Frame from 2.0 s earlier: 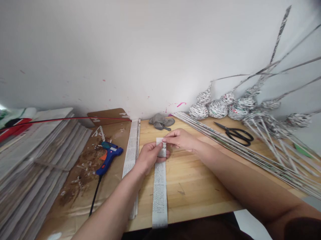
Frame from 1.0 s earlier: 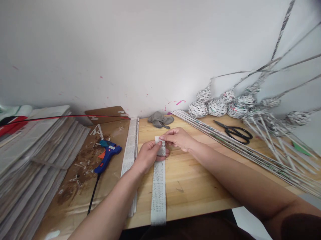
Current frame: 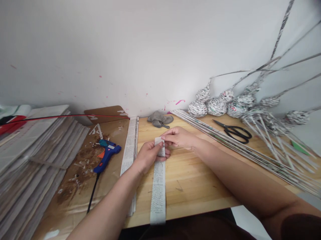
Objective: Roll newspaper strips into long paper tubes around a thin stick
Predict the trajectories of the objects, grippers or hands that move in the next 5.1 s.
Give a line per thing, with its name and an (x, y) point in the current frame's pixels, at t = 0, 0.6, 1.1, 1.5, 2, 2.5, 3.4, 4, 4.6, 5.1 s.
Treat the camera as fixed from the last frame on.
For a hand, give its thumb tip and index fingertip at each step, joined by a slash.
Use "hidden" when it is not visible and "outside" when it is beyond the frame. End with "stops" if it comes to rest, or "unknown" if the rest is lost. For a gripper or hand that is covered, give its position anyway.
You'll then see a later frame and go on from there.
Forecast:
left hand: (165, 142)/(168, 145) (165, 142)/(168, 145) (166, 143)/(169, 145) (163, 141)/(166, 144) (166, 143)/(168, 145) (167, 144)/(169, 145) (165, 143)/(165, 146) (160, 138)/(162, 139) (160, 137)/(163, 140) (163, 139)/(166, 144)
right hand: (161, 138)/(161, 142) (159, 138)/(161, 141) (158, 138)/(164, 140) (162, 136)/(161, 141) (160, 137)/(162, 140) (160, 138)/(163, 140) (158, 138)/(159, 142) (156, 123)/(158, 116) (161, 124)/(162, 128) (164, 137)/(161, 141)

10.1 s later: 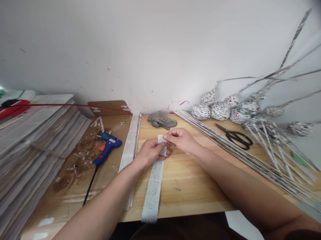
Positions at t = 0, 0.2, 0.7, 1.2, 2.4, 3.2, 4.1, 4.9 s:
newspaper strip: (155, 178) (155, 178) (156, 177) (156, 177) (157, 178) (159, 177) (162, 178) (165, 178)
left hand: (168, 142)/(170, 145) (167, 142)/(169, 145) (167, 140)/(170, 144) (166, 140)/(169, 144) (168, 141)/(171, 145) (168, 141)/(170, 142) (164, 138)/(165, 144) (163, 120)/(158, 122)

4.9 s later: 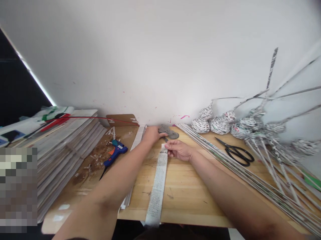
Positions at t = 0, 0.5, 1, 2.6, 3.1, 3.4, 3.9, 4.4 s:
left hand: (163, 132)/(160, 133) (156, 134)/(166, 142) (165, 151)/(168, 145) (168, 149)/(168, 149) (166, 146)/(164, 146) (165, 145)/(164, 145) (164, 144)/(163, 145) (165, 146)/(166, 144)

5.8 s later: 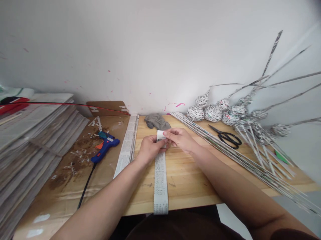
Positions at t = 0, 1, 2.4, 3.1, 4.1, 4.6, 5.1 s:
left hand: (169, 140)/(169, 141) (171, 140)/(173, 143) (172, 142)/(174, 144) (174, 143)/(175, 146) (173, 143)/(174, 146) (169, 138)/(170, 143) (169, 139)/(169, 141)
right hand: (164, 133)/(164, 137) (165, 133)/(168, 136) (164, 137)/(165, 139) (163, 136)/(165, 138) (162, 141)/(165, 139) (165, 136)/(166, 139) (169, 130)/(164, 128)

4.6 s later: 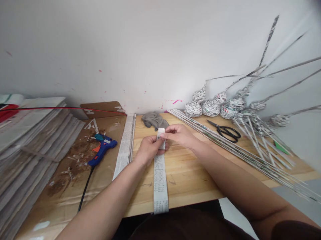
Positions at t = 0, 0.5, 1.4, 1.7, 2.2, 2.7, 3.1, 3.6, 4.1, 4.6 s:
right hand: (162, 134)/(164, 137) (166, 128)/(161, 126) (163, 132)/(163, 136) (162, 132)/(163, 135) (161, 133)/(166, 136) (161, 133)/(166, 134) (161, 133)/(164, 136) (160, 133)/(166, 136) (162, 134)/(165, 138) (167, 126)/(165, 128)

